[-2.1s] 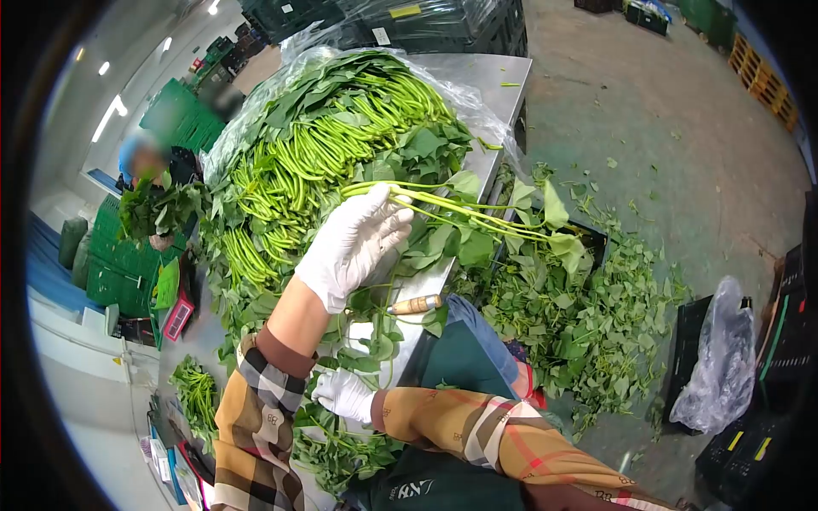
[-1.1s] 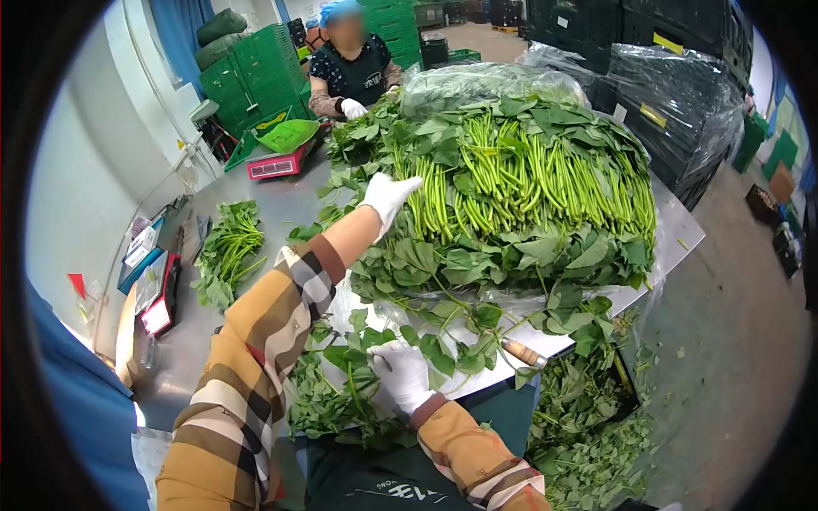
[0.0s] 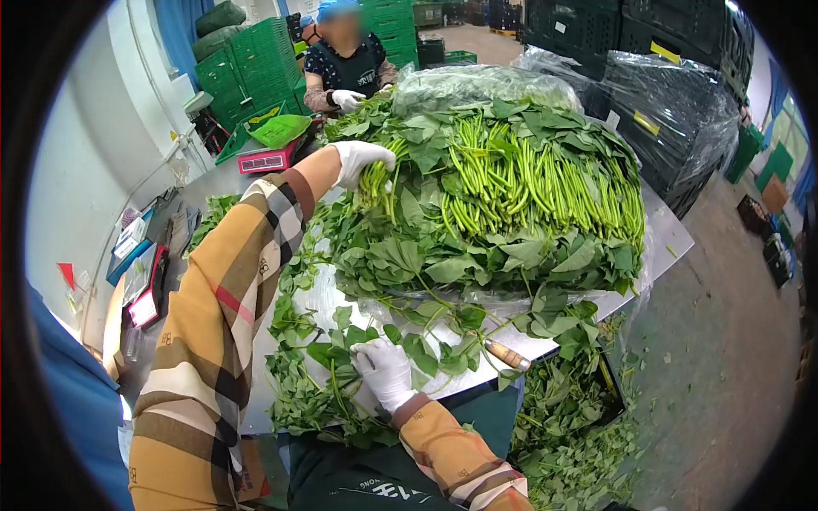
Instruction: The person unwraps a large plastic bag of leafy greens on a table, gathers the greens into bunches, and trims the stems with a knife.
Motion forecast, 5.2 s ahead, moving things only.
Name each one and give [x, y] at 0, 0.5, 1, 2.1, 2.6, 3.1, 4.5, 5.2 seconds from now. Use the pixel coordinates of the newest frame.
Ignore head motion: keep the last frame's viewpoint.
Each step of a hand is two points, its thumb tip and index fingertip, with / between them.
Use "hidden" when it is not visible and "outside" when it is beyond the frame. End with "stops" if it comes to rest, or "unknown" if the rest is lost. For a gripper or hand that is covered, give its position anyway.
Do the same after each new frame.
large bunch of leafy greens: [389, 161] [397, 125] [396, 156] [417, 81] [463, 122] [474, 126] [518, 110] [521, 139]
left hand: [391, 168]/[390, 173] [374, 151]/[371, 141] [393, 198]/[381, 181] [421, 117]/[419, 110] [474, 155]/[456, 144] [481, 150]/[471, 143] [541, 125]/[537, 130] [545, 157]/[544, 161]
right hand: [360, 357]/[357, 349] [361, 355]/[357, 350] [359, 354]/[357, 348] [361, 356]/[357, 350] [362, 355]/[358, 351] [501, 215]/[515, 186] [556, 157]/[557, 145] [567, 154]/[565, 173]

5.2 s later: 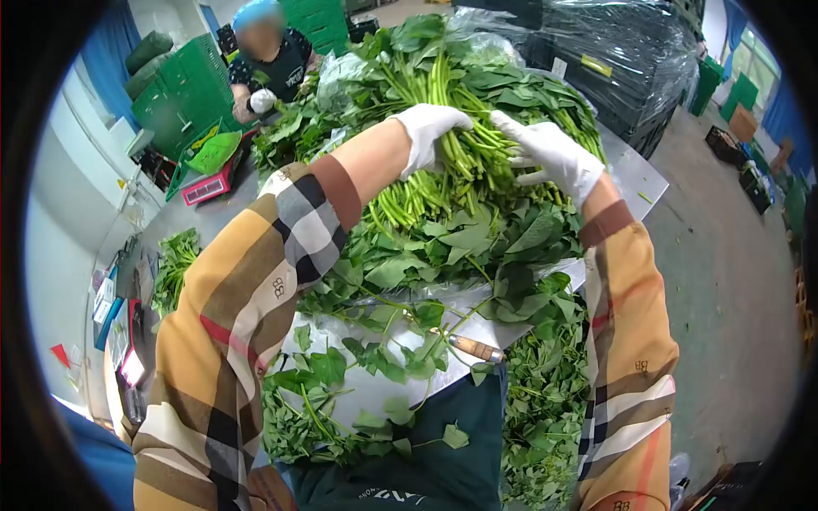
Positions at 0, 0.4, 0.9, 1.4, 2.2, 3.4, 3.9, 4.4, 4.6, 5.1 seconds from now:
large bunch of leafy greens: [445, 109] [445, 85] [437, 108] [427, 110] [433, 86] [399, 31] [305, 186] [330, 340] [360, 361] [327, 349]
left hand: [474, 124]/[474, 128] [450, 66]/[448, 84] [434, 60]/[442, 96] [436, 91]/[444, 114] [424, 56]/[436, 81] [368, 78]/[373, 54] [307, 296]/[299, 243] [328, 425]/[329, 393] [321, 451]/[320, 421] [320, 430]/[304, 374]
right hand: [495, 117]/[503, 137] [466, 58]/[471, 73] [479, 90]/[468, 116] [473, 115]/[474, 130] [463, 82]/[449, 106] [439, 63]/[427, 59] [326, 301]/[350, 268] [353, 424]/[357, 406] [389, 403]/[385, 389] [358, 430]/[358, 407]

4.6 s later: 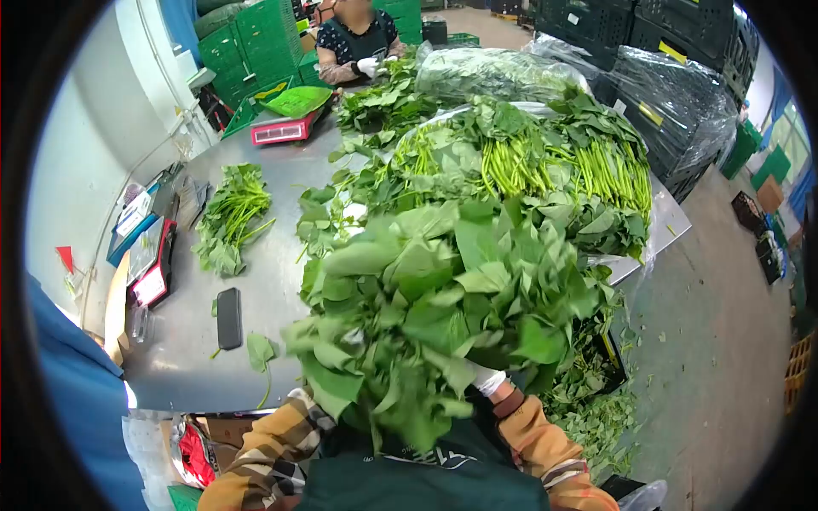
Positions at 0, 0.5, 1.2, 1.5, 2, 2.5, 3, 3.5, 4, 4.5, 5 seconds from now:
large bunch of leafy greens: [435, 307] [451, 267] [312, 352] [478, 338] [517, 293] [389, 288] [386, 287] [386, 281] [398, 287] [399, 287] [413, 279]
wooden-handled knife: [532, 303] [532, 303] [532, 303] [532, 303] [532, 303] [532, 303] [532, 303] [532, 303] [532, 303] [548, 319] [569, 340]
left hand: [386, 384]/[385, 357] [445, 332]/[422, 288] [343, 384]/[360, 374] [503, 380]/[521, 376] [512, 383]/[520, 347] [443, 329]/[476, 348] [419, 341]/[442, 346] [467, 360]/[475, 305] [435, 340]/[448, 278] [432, 332]/[449, 282] [463, 320]/[459, 271]
right hand: [444, 356]/[441, 342] [445, 357]/[445, 337] [340, 395]/[352, 374] [500, 396]/[513, 355] [539, 388]/[551, 353] [445, 341]/[444, 286] [444, 355]/[442, 294] [439, 319]/[430, 285] [463, 330]/[467, 293] [552, 332]/[557, 316] [569, 354]/[570, 348]

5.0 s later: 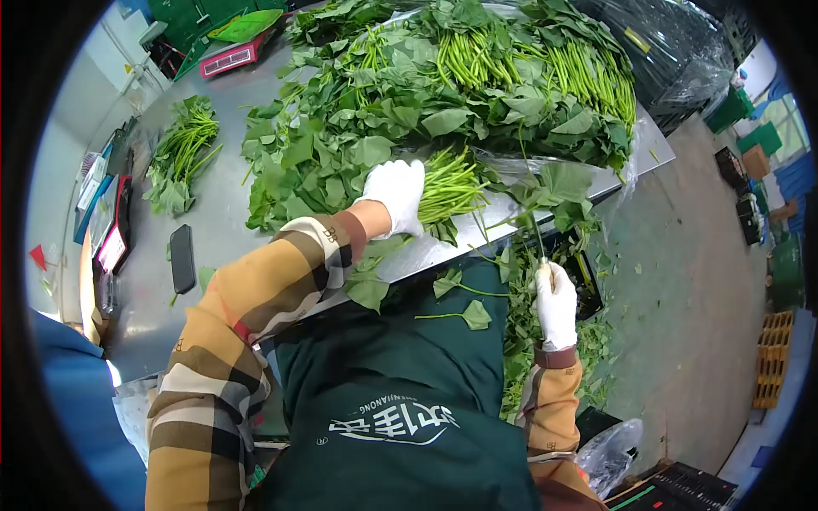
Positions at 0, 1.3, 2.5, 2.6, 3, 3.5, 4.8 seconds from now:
large bunch of leafy greens: [358, 181] [356, 193] [364, 202] [362, 200] [354, 194] [323, 242] [251, 169]
wooden-handled knife: [542, 253] [455, 203] [474, 224] [460, 217] [481, 279] [454, 255] [437, 209]
pile of cut stem ends: hidden hidden hidden hidden [478, 202] [478, 202] [490, 180]
left hand: [418, 227]/[411, 170] [419, 227]/[409, 189] [417, 235]/[412, 202] [418, 234]/[413, 201] [419, 222]/[408, 189] [374, 299]/[392, 269] [283, 240]/[272, 192]
right hand: [543, 269]/[544, 263] [449, 218]/[462, 219] [467, 245]/[479, 239] [455, 232]/[468, 230] [478, 300]/[491, 301] [449, 271]/[461, 268] [448, 226]/[459, 209]

